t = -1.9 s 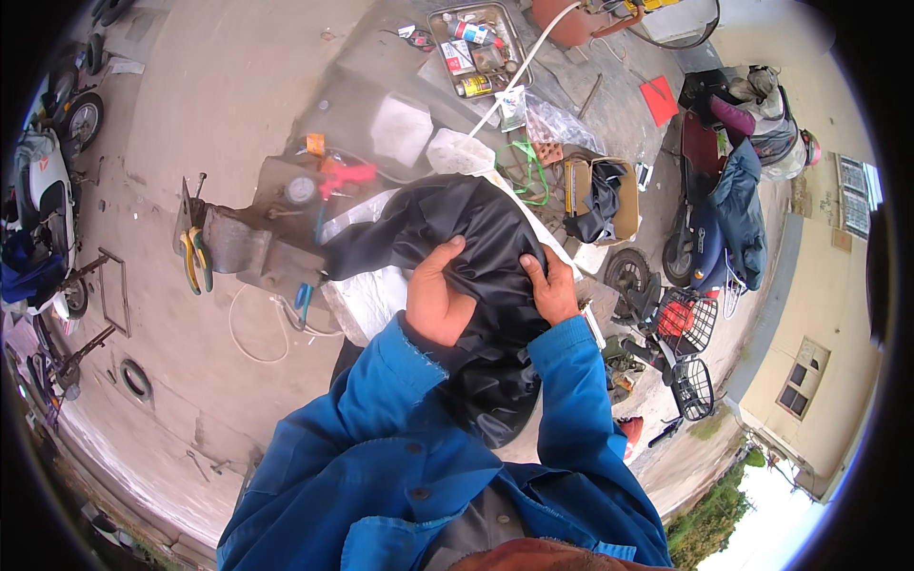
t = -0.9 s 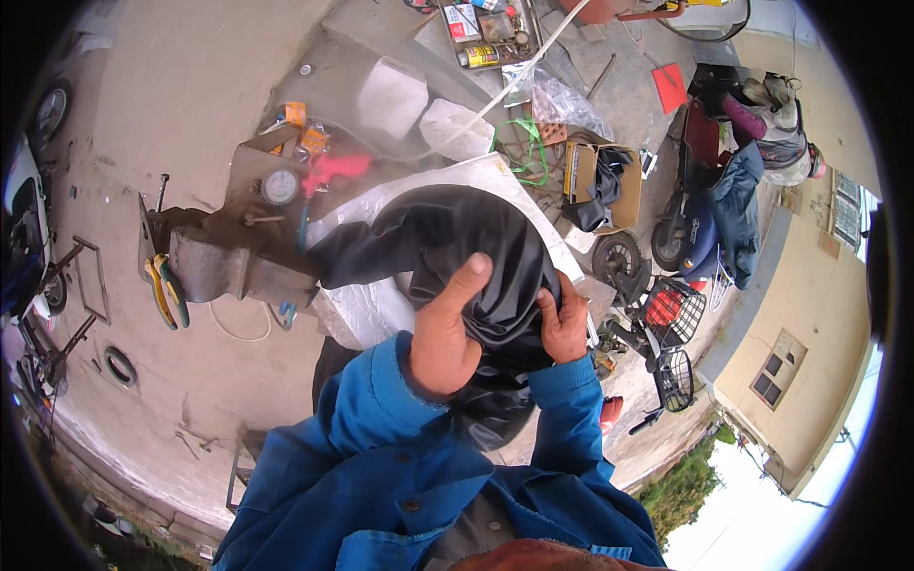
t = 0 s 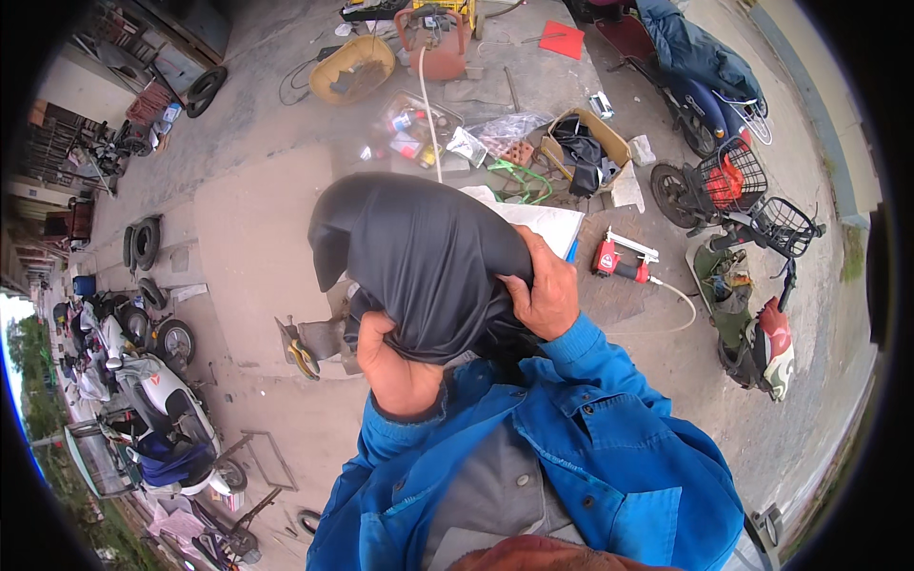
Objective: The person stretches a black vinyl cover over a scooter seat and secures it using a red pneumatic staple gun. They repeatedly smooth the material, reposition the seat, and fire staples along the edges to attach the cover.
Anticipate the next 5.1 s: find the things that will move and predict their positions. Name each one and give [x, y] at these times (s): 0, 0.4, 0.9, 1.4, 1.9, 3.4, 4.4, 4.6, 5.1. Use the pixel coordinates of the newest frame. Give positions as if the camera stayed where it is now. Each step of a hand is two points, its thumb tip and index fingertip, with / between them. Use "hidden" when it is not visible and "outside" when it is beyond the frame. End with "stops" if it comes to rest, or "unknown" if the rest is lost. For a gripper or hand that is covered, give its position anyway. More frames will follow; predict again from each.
scooter seat with black vinyl cover: [426, 264] [443, 273] [446, 277] [436, 269] [435, 250] [451, 248] [489, 279] [490, 299] [478, 300]
left hand: [379, 315]/[385, 264] [381, 306]/[402, 265] [456, 335]/[447, 270] [501, 324]/[497, 282] [509, 305]/[493, 260] [468, 208]/[450, 192] [511, 209]/[494, 216] [520, 239]/[503, 236] [514, 275]/[515, 276]
right hand: [502, 272]/[516, 227] [502, 267]/[515, 221] [524, 267]/[524, 222] [546, 249]/[536, 208] [550, 229]/[546, 196] [474, 210]/[489, 183] [515, 210]/[529, 218] [525, 248]/[532, 256] [568, 283]/[576, 268]

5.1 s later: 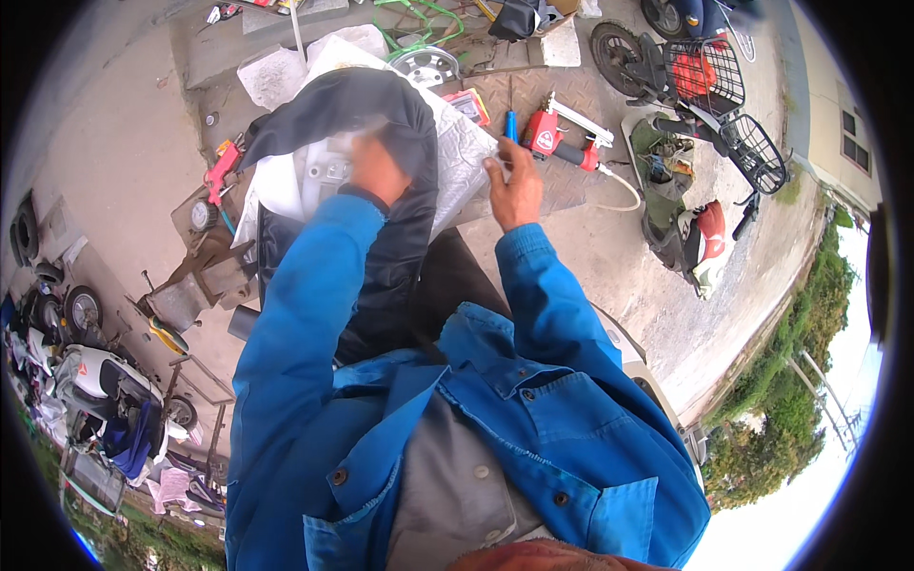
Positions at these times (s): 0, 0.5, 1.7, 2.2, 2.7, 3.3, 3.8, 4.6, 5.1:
scooter seat with black vinyl cover: [357, 193] [352, 192] [345, 178] [352, 178] [348, 170] [343, 168] [352, 186] [364, 186] [344, 176]
red pneumatic staple gun: [564, 140] [566, 137] [456, 174] [486, 190] [454, 184] [442, 188] [554, 148] stops
left hand: [408, 152]/[409, 153] [407, 156]/[411, 151] [418, 155]/[421, 142] [410, 164]/[420, 139] [416, 155]/[423, 137] [413, 163]/[422, 146] [419, 139]/[403, 134] [378, 105]/[383, 104] [378, 117]/[366, 116]
right hand: [487, 162]/[500, 142] [562, 156]/[566, 124] [473, 180]/[475, 173] [495, 204]/[486, 182] [472, 196]/[468, 183] [466, 198]/[461, 184] [549, 166]/[552, 133] [415, 140]/[424, 116] [410, 162]/[417, 128]

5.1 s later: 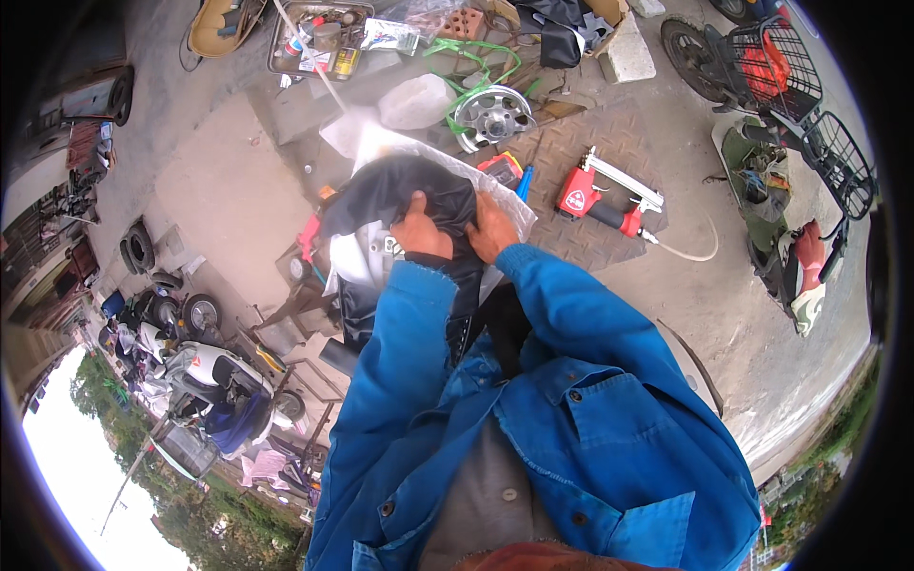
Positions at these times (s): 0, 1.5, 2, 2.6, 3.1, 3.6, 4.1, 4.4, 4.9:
scooter seat with black vinyl cover: [403, 246] [428, 251] [421, 255] [415, 244] [399, 243] [403, 246] [401, 261] [399, 270] [395, 273]
left hand: [420, 194]/[414, 190] [423, 198]/[412, 186] [410, 198]/[404, 186] [431, 188]/[421, 179] [422, 217]/[413, 218] [432, 208]/[415, 220] [456, 215]/[448, 215] [452, 221]/[437, 219] [463, 253]/[448, 232]
right hand: [464, 224]/[467, 190] [452, 231]/[461, 192] [451, 233]/[458, 193] [458, 232]/[461, 195] [465, 230]/[467, 193] [453, 197]/[464, 162] [468, 190]/[480, 186] [469, 187]/[482, 183] [471, 183]/[488, 181]

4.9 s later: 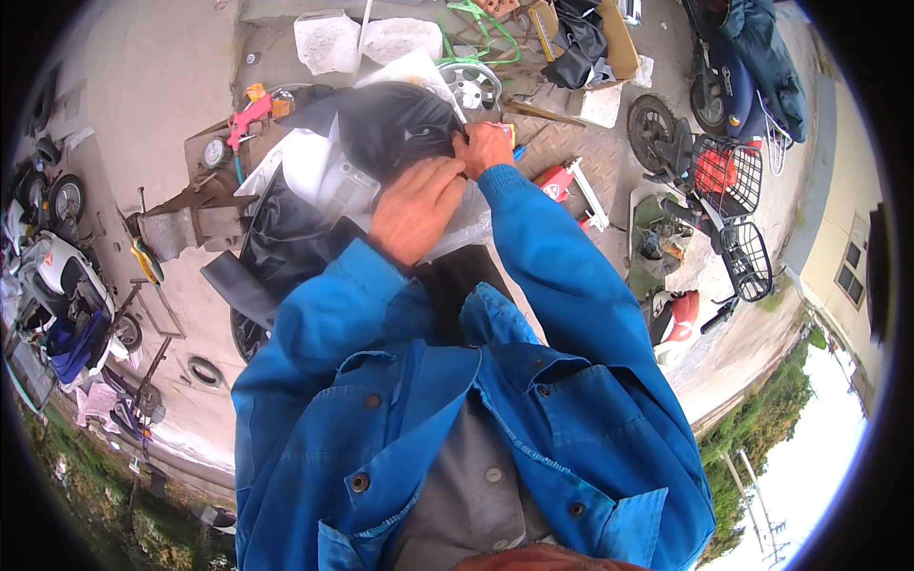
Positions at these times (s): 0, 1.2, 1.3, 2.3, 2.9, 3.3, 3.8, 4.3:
scooter seat with black vinyl cover: [340, 193] [370, 209] [372, 204] [371, 190] [364, 183] [364, 175] [367, 174] [374, 175]
red pneumatic staple gun: [571, 193] [571, 193] [571, 193] [566, 194] [560, 200] [487, 175] [478, 166] [510, 193]
left hand: [441, 197]/[446, 169] [418, 176]/[428, 170] [416, 177]/[425, 172] [422, 181]/[424, 172] [422, 178]/[430, 168] [433, 178]/[441, 168] [435, 179]/[451, 158] [437, 178]/[444, 171]
right hand: [453, 136]/[466, 141] [448, 129]/[462, 128] [446, 129]/[459, 127] [546, 230]/[572, 194] [558, 221]/[562, 188] [508, 184]/[503, 168] [496, 171]/[498, 164] [524, 213]/[514, 181]

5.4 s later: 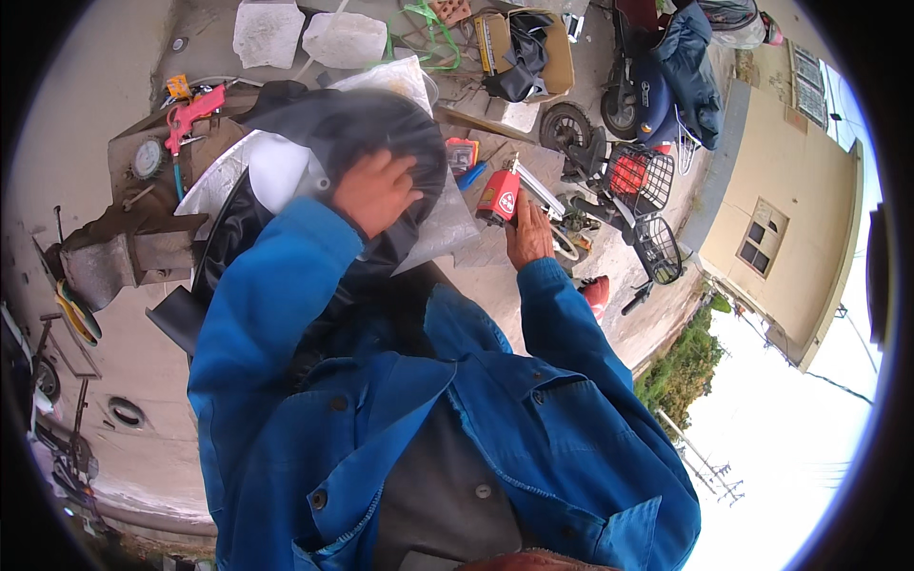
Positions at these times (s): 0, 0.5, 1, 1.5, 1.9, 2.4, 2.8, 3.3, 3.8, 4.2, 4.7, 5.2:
scooter seat with black vinyl cover: [328, 186] [336, 205] [339, 215] [350, 221] [354, 215] [371, 210] [363, 210] [356, 203] [349, 204] [341, 205] [346, 213] [351, 209]
left hand: [413, 197]/[403, 182] [384, 181]/[329, 144] [376, 163]/[360, 148] [405, 181]/[379, 162] [390, 172]/[376, 172] [404, 193]/[392, 181] [395, 190]/[384, 184] [390, 201]/[381, 191] [384, 200]/[357, 212] [368, 188]/[342, 199] [364, 172]/[319, 174] [373, 165]/[354, 155]
right hand: [506, 223]/[520, 187] [474, 223]/[504, 193] [402, 164]/[416, 138] [378, 210]/[406, 175] [385, 210]/[407, 187] [388, 210]/[416, 191] [385, 212]/[409, 194] [392, 215]/[427, 188] [392, 220]/[413, 179] [393, 220]/[403, 176] [388, 211]/[415, 202] [382, 224]/[399, 193]

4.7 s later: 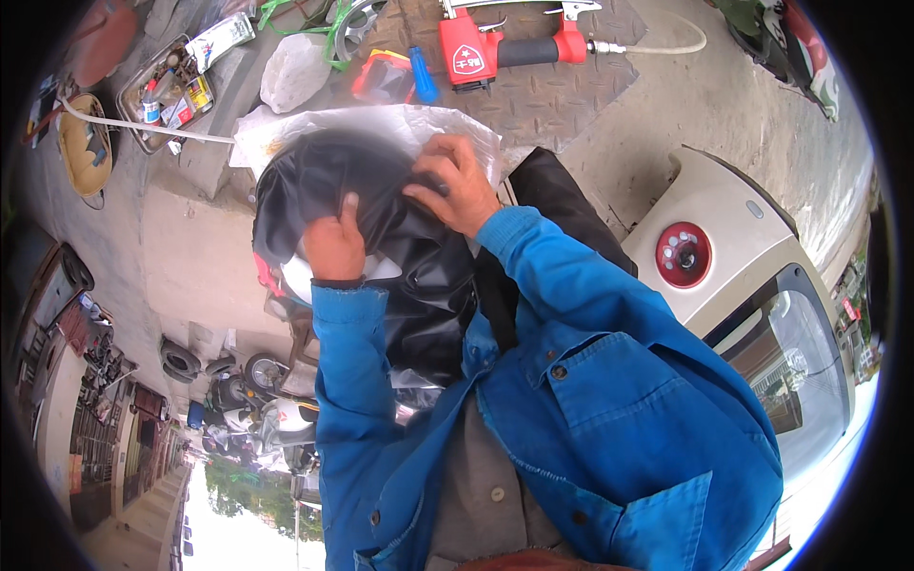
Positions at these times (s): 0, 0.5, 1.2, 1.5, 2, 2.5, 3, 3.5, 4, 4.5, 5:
left hand: [355, 193]/[339, 228] [347, 190]/[339, 191] [378, 198]/[354, 233] [374, 206]/[364, 224] [373, 209]/[368, 200] [359, 205]/[364, 194] [355, 203]/[357, 195] [359, 193]/[359, 209] [368, 200]/[362, 220] [372, 199]/[365, 215] [375, 188]/[361, 215]
right hand: [412, 190]/[415, 162] [417, 207]/[389, 179] [409, 206]/[385, 187] [406, 208]/[372, 177] [413, 209]/[385, 188] [404, 238]/[375, 211] [409, 239]/[376, 212] [410, 237]/[380, 211] [402, 237]/[374, 199] [410, 204]/[380, 172] [400, 208]/[374, 178]

